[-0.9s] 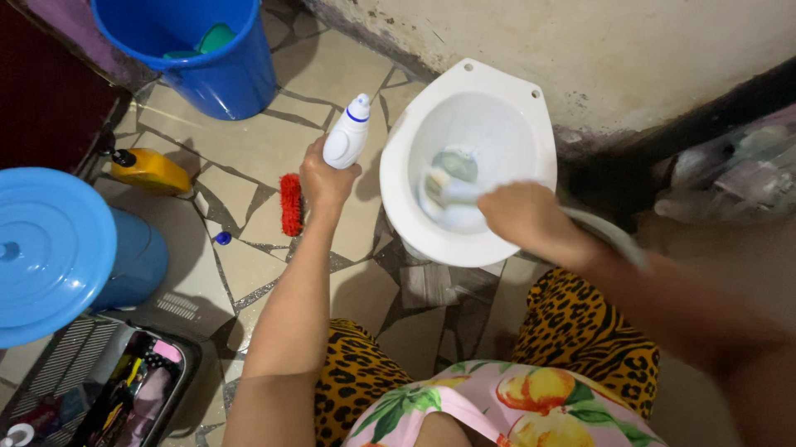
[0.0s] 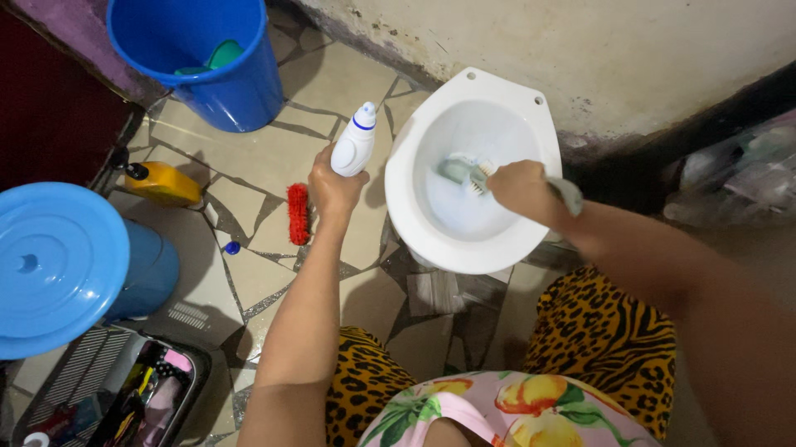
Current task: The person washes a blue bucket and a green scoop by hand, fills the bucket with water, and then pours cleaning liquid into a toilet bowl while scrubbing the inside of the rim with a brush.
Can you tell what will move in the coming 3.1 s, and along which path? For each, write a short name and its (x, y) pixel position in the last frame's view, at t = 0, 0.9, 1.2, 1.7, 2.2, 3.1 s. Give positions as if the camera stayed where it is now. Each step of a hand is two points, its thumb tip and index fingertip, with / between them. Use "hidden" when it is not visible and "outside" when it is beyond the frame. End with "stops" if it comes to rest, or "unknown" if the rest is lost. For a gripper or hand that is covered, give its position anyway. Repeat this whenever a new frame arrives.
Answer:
grey long-handled toilet brush: (525, 186) (501, 173) (500, 171) (546, 94) (536, 97) (548, 59)
right hand: (508, 184)/(510, 189) (485, 172)/(484, 176) (479, 170)/(479, 173) (530, 118)/(534, 120) (506, 119)/(510, 122) (518, 98)/(521, 104)

